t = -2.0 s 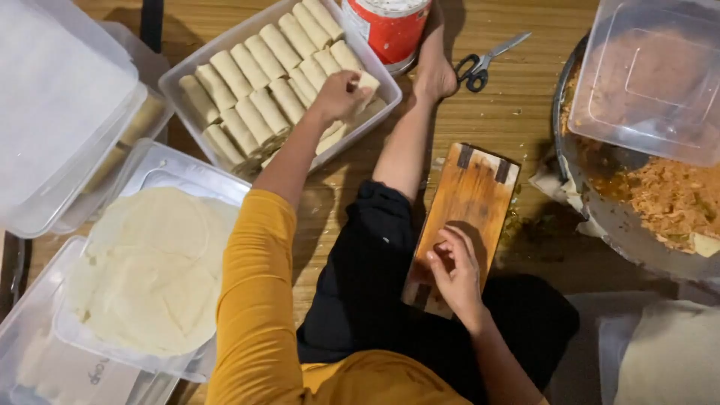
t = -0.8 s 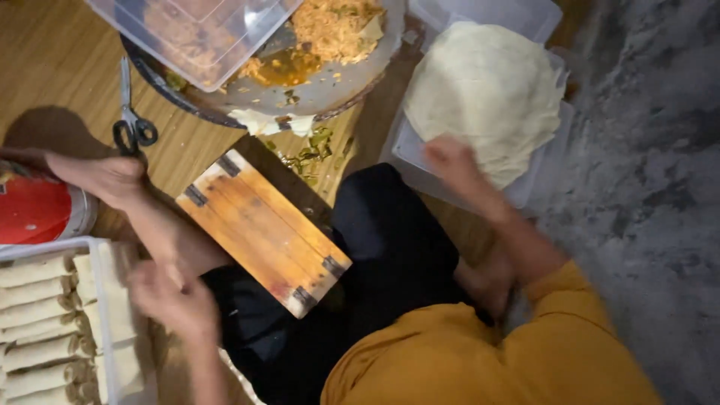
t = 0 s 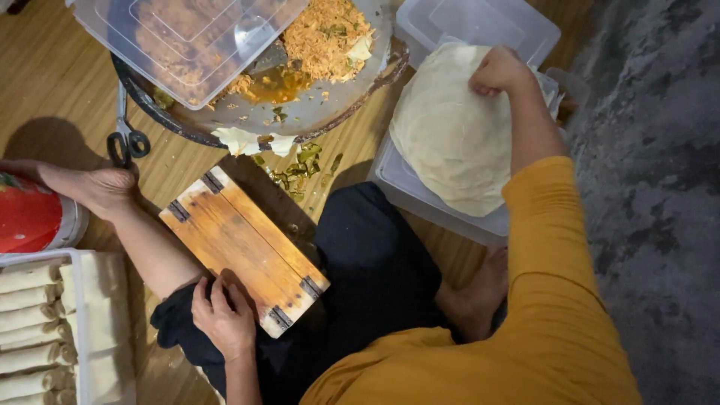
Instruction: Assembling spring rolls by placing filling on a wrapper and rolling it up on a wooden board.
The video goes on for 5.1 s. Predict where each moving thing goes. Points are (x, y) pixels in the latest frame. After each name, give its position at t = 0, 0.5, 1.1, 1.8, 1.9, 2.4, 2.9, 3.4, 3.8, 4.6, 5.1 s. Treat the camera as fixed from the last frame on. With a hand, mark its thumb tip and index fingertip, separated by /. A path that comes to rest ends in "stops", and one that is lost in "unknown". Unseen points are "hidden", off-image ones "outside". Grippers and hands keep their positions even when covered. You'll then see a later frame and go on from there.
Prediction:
thin pale spring roll wrapper: (464, 118) (464, 118) (464, 119) (488, 103) (489, 103) (550, 108) (603, 64) (226, 229) (193, 333) (227, 311) (203, 201)
left hand: (232, 287)/(221, 277) (232, 286)/(219, 275) (232, 287)/(220, 277) (234, 285)/(224, 277) (234, 287)/(224, 278) (229, 288)/(219, 279) (257, 254)/(247, 239) (200, 226)/(230, 213) (201, 335)/(193, 318) (180, 330)/(173, 312) (158, 229)/(153, 217)
right hand: (475, 88)/(481, 88) (460, 86)/(482, 89) (466, 95)/(488, 98) (523, 80)/(512, 79) (515, 66)/(512, 78) (601, 90)/(616, 88) outside (249, 219)/(251, 214) (199, 307)/(183, 278) (250, 264)/(228, 271) (230, 184)/(214, 180)

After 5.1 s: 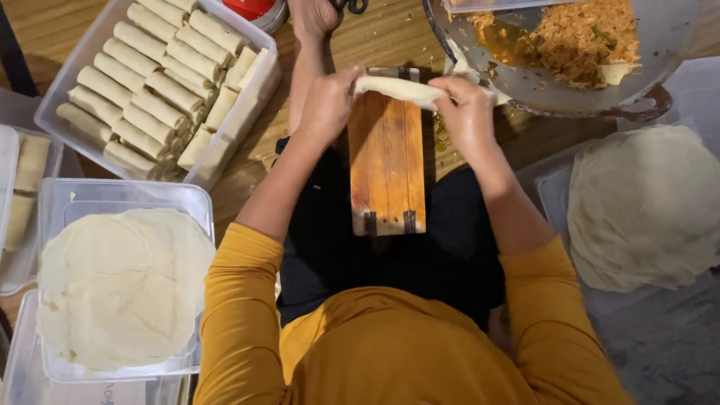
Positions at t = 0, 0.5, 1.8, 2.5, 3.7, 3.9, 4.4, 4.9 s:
thin pale spring roll wrapper: (401, 90) (380, 133) (381, 147) stops
portion of orange shredded filling: hidden hidden hidden hidden (560, 47) (542, 41) (377, 158) (382, 168)
left hand: (357, 84)/(362, 72) (360, 160)/(368, 140) (424, 197)/(422, 164) (426, 186)/(418, 144) (399, 186)/(389, 158) (387, 189)/(376, 161) (356, 175)/(353, 172) (366, 178)/(359, 177)
right hand: (438, 94)/(431, 81) (420, 160)/(412, 148) (431, 159)/(435, 162) (559, 40)/(552, 34) (564, 45)/(564, 45) (546, 37)/(550, 31) (392, 171)/(382, 165) (396, 174)/(396, 166)

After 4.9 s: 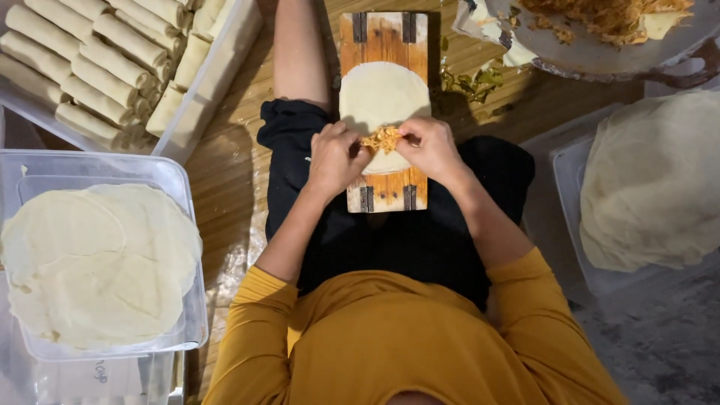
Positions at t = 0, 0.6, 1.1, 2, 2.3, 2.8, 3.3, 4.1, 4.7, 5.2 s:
left hand: (364, 152)/(357, 151) (372, 151)/(370, 146) (382, 151)/(379, 149) (367, 149)/(364, 147) (367, 153)/(366, 142) (368, 165)/(366, 151) (362, 161)/(361, 150) (381, 164)/(379, 165) (370, 147)/(370, 148) (357, 142)/(358, 139)
right hand: (398, 144)/(399, 135) (385, 147)/(384, 136) (406, 142)/(401, 131) (414, 141)/(413, 135) (390, 154)/(386, 149) (391, 164)/(387, 142) (386, 156)/(386, 149) (394, 175)/(397, 157) (405, 146)/(405, 139) (402, 143)/(404, 135)

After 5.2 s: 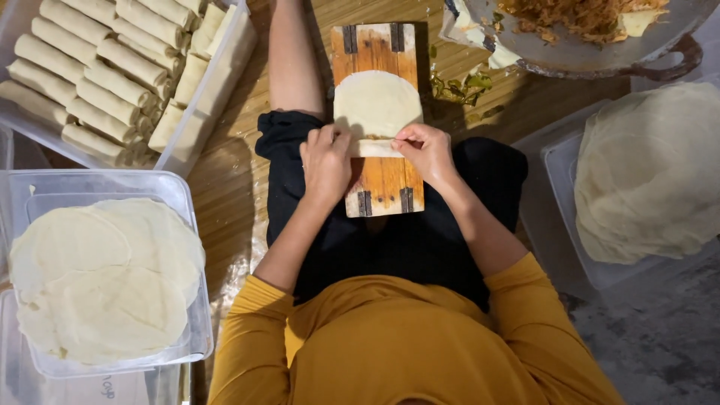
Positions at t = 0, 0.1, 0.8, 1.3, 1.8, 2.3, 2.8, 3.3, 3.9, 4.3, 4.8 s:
thin pale spring roll wrapper: (378, 116) (377, 115) (375, 111) (361, 113) (362, 119) (360, 116) (359, 110) (358, 118) (355, 114) (369, 116) (370, 113)
left hand: (348, 146)/(349, 143) (360, 144)/(363, 123) (400, 170)/(396, 143) (383, 172)/(390, 136) (386, 171)/(379, 142) (353, 155)/(330, 145) (351, 147)/(344, 148) (362, 155)/(359, 143) (377, 155)/(364, 140) (380, 157)/(372, 140) (377, 151)/(375, 148)
right hand: (392, 146)/(394, 138) (392, 146)/(394, 137) (400, 181)/(407, 161) (384, 191)/(410, 163) (409, 185)/(413, 161) (365, 159)/(364, 156) (357, 146)/(354, 148) (351, 109)/(355, 82) (352, 109)/(356, 101) (388, 165)/(389, 144) (386, 156)/(386, 154)

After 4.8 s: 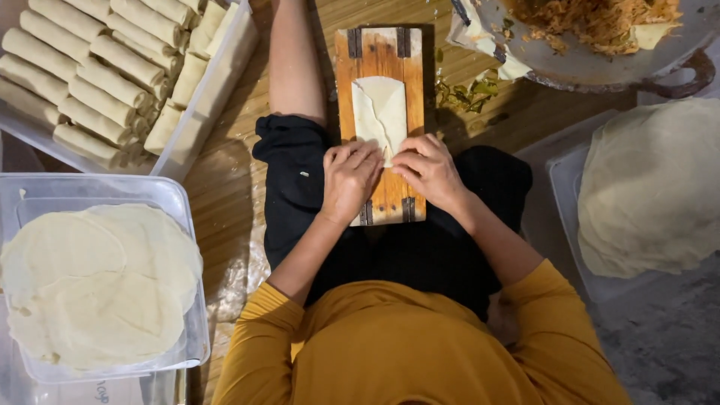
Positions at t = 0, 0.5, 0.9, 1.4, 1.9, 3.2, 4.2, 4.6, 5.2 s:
thin pale spring roll wrapper: (379, 120) (380, 118) (382, 115) (383, 115) (387, 109) (373, 100) (331, 157) outside outside
left hand: (385, 159)/(383, 155) (376, 151)/(372, 151) (377, 145)/(374, 136) (371, 127)/(364, 124) (376, 136)/(371, 121) (352, 84)/(341, 85) (334, 150)/(325, 143) outside outside
right hand: (394, 164)/(394, 162) (399, 152)/(399, 151) (399, 131)/(400, 130) (402, 128)/(405, 121) (402, 134)/(402, 111) (391, 104)/(407, 93) (334, 170)/(335, 151) (336, 165)/(329, 159) (331, 167)/(323, 159)

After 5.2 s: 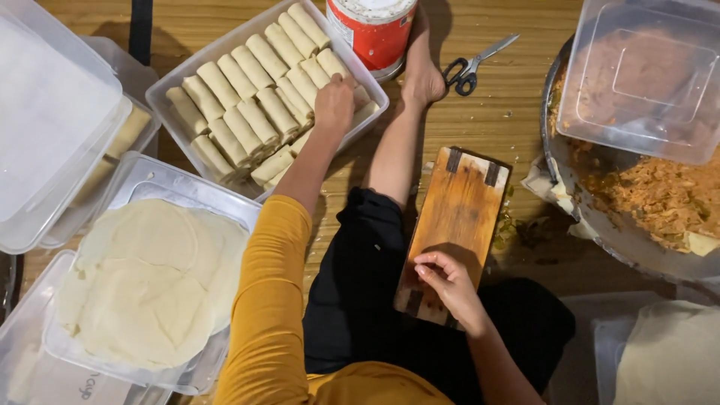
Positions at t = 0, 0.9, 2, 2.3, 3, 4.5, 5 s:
thin pale spring roll wrapper: (361, 99) (362, 118) stops
thin pale spring roll wrapper: hidden outside outside (709, 389) outside (455, 262) (485, 329)
left hand: (356, 100)/(349, 88) (447, 261)/(453, 253) (430, 251)/(436, 249) (431, 253)/(436, 250) (427, 262)/(433, 254) (434, 224)/(431, 220) (469, 283)/(466, 279)
right hand: (422, 271)/(415, 261) (676, 189)/(652, 202) (676, 374)/(690, 395) (689, 397)/(706, 400) outside (416, 304)/(425, 279) (527, 254)/(468, 255)

